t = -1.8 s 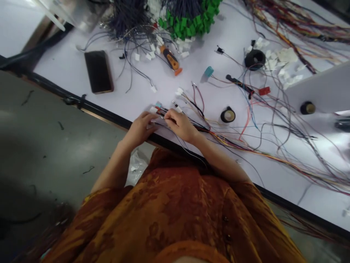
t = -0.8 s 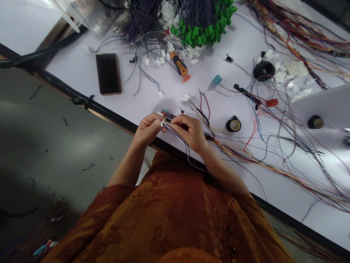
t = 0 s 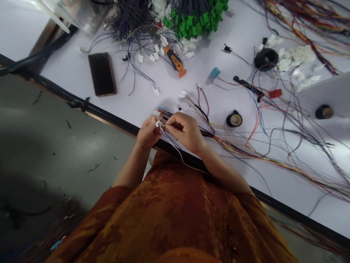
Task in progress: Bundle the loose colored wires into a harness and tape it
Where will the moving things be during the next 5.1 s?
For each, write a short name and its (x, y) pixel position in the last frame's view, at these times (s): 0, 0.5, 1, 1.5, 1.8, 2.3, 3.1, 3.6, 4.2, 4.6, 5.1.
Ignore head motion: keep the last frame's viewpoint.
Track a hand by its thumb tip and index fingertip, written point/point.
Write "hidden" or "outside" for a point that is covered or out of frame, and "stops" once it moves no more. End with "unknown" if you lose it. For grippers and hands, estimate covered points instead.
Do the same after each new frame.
multicolored wire harness with connectors: (213, 136) (213, 136) (211, 136) (212, 136) (209, 135) (216, 136) (205, 138) (211, 139) (215, 139) stops
black tape roll: (235, 119) (235, 119) (235, 119) (235, 119) (235, 119) (234, 120) (169, 118) (175, 114) (179, 117) (186, 119) (189, 126)
left hand: (157, 118)/(157, 124) (163, 119)/(164, 121) (169, 124)/(169, 124) (168, 120)/(169, 119) (163, 113)/(163, 113) (163, 114)/(162, 113) (156, 111)/(162, 110) (165, 119)/(168, 116) (167, 121)/(169, 120) (173, 121)/(173, 117) (176, 119)/(174, 123)
right hand: (166, 126)/(170, 131) (167, 124)/(174, 129) (172, 126)/(175, 132) (172, 125)/(172, 128) (198, 134)/(194, 136) (240, 122)/(241, 123) (163, 112)/(170, 113) (179, 110)/(180, 108) (182, 112)/(187, 113) (191, 116)/(192, 112) (184, 136)/(185, 131)

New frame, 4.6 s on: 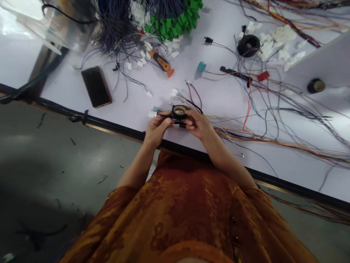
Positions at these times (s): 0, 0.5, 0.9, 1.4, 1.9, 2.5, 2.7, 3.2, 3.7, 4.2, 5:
multicolored wire harness with connectors: (212, 129) (211, 128) (216, 130) (220, 133) (212, 130) (210, 129) (207, 129) (208, 129) (207, 133) (203, 129) (203, 130)
black tape roll: (179, 113) (182, 117) (190, 121) (195, 119) (182, 130) (176, 135) (176, 135) hidden hidden hidden hidden
left hand: (168, 118)/(168, 115) (170, 114)/(169, 119) (165, 111)/(167, 115) (170, 119)/(171, 119) (174, 119)/(176, 124) (175, 129)/(176, 130) (175, 119)/(178, 122) (181, 108)/(181, 115) (181, 109)/(183, 112) (183, 108)/(185, 111) (186, 108)/(185, 113)
right hand: (184, 110)/(185, 107) (180, 130)/(180, 125) (186, 123)/(183, 117) (194, 109)/(191, 109) (184, 145)/(179, 136) (177, 115)/(176, 117) (180, 110)/(180, 113) (182, 113)/(185, 116) (172, 103)/(175, 105) (171, 100)/(172, 102) (168, 87)/(173, 92)

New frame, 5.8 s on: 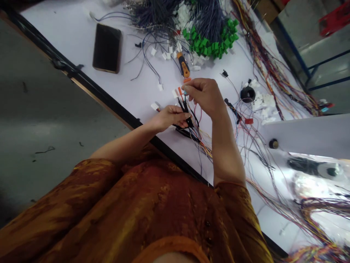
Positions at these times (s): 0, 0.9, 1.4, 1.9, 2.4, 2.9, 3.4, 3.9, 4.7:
multicolored wire harness with connectors: (201, 144) (204, 143) (209, 146) (213, 148) (206, 144) (209, 147) (209, 145) (210, 146) (206, 152)
black tape roll: hidden (199, 124) (212, 127) (211, 132) (203, 133) (213, 131) (211, 137) (213, 149) (205, 147)
left hand: (193, 116)/(188, 119) (192, 119)/(188, 124) (187, 113)/(184, 118) (192, 121)/(190, 123) (189, 112)/(185, 114) (191, 117)/(187, 118) (204, 123)/(198, 125) (203, 124)/(198, 123) (195, 159)/(196, 161)
right hand: (182, 86)/(184, 91) (187, 112)/(190, 118) (200, 126)/(202, 115) (195, 124)/(195, 125) (187, 144)/(185, 136) (204, 123)/(204, 120) (192, 147)/(191, 139) (197, 146)/(200, 136) (191, 141)/(195, 139)

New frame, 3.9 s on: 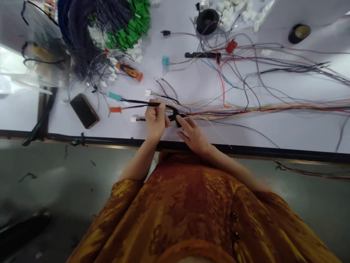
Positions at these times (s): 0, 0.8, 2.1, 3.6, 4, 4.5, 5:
multicolored wire harness with connectors: (191, 115) (195, 122) (198, 120) (199, 119) (195, 119) (201, 120) (199, 119)
black tape roll: (177, 118) (175, 121) (181, 110) (192, 109) (199, 113) (193, 125) (186, 124)
left hand: (162, 103)/(164, 105) (183, 137)/(190, 137) (187, 120)/(191, 117) (187, 120)/(187, 124) (185, 112)/(182, 114) (187, 110)/(188, 110) (193, 110)/(189, 110)
right hand: (180, 125)/(178, 113) (177, 123)/(177, 119) (189, 112)/(189, 112) (194, 103)/(193, 101) (199, 111)/(201, 104) (191, 125)/(195, 120) (182, 130)/(185, 118)

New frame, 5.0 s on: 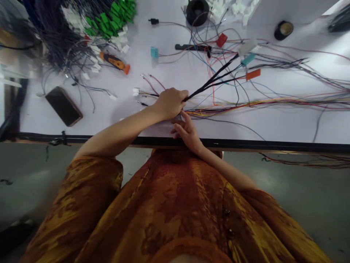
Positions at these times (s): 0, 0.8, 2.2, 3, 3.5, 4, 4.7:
black tape roll: (178, 118) (185, 104) (206, 78) stops
left hand: (185, 104)/(181, 104) (174, 110)/(177, 112) (181, 108)/(177, 109) (180, 106)/(174, 109) (180, 108)/(175, 111) (180, 108)/(175, 111) (177, 111)/(175, 116)
right hand: (174, 124)/(177, 112) (185, 111)/(182, 108) (194, 118)/(194, 117) (194, 109)/(192, 109) (190, 109)/(190, 110) (192, 113)/(193, 112) (196, 102)/(192, 103)

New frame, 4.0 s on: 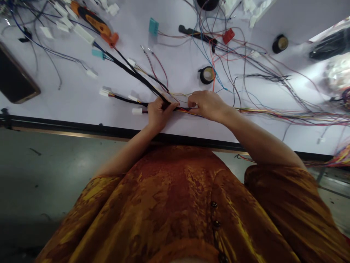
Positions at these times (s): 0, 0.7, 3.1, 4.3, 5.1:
thin pink wire with connectors: hidden hidden hidden (248, 132) (150, 116)
right hand: (188, 109)/(189, 109) (194, 99)/(189, 99) unknown

